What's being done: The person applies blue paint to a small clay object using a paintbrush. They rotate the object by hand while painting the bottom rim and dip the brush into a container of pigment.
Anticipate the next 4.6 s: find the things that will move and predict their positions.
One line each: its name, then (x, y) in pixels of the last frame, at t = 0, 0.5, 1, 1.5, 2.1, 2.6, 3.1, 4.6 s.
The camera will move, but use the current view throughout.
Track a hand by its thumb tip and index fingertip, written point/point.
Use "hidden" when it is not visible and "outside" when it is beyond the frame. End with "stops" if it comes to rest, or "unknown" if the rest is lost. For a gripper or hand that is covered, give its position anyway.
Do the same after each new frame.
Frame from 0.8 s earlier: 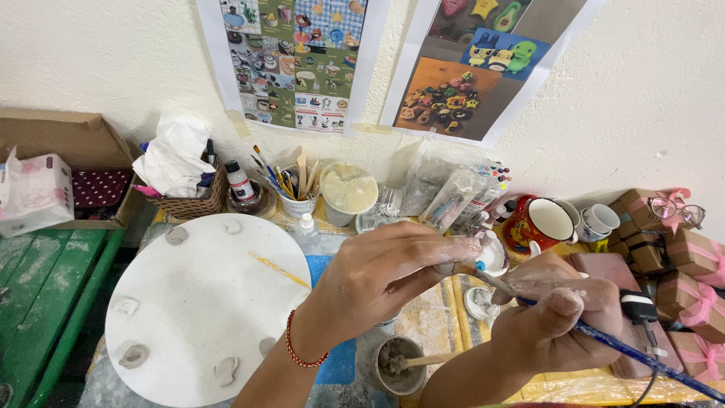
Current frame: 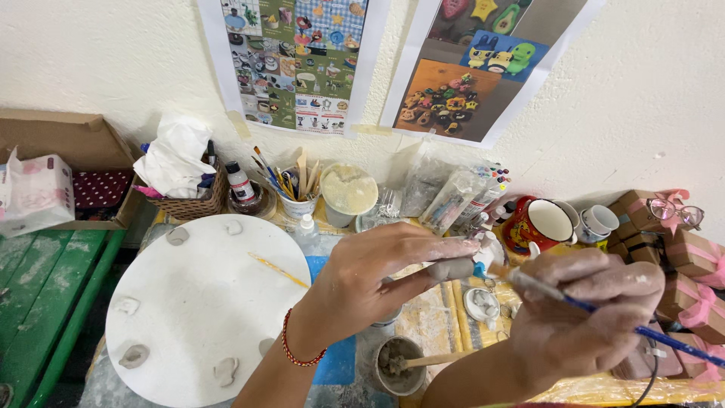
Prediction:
blue-handled paintbrush: (617, 321) (592, 326) (597, 314) (607, 300) (601, 305) (588, 316) (585, 316) (607, 281)
left hand: (447, 279)/(463, 244) (447, 283)/(468, 246) (450, 286)/(467, 249) (448, 288)/(459, 248) (460, 286)/(463, 255) (450, 280)/(463, 241) (449, 272)/(465, 236) (460, 282)/(462, 246)
right hand: (639, 305)/(589, 287) (588, 316)/(550, 285) (612, 309)/(562, 289) (626, 282)/(577, 285) (618, 292)/(575, 285) (593, 312)/(554, 286) (563, 298)/(538, 282) (617, 254)/(574, 271)

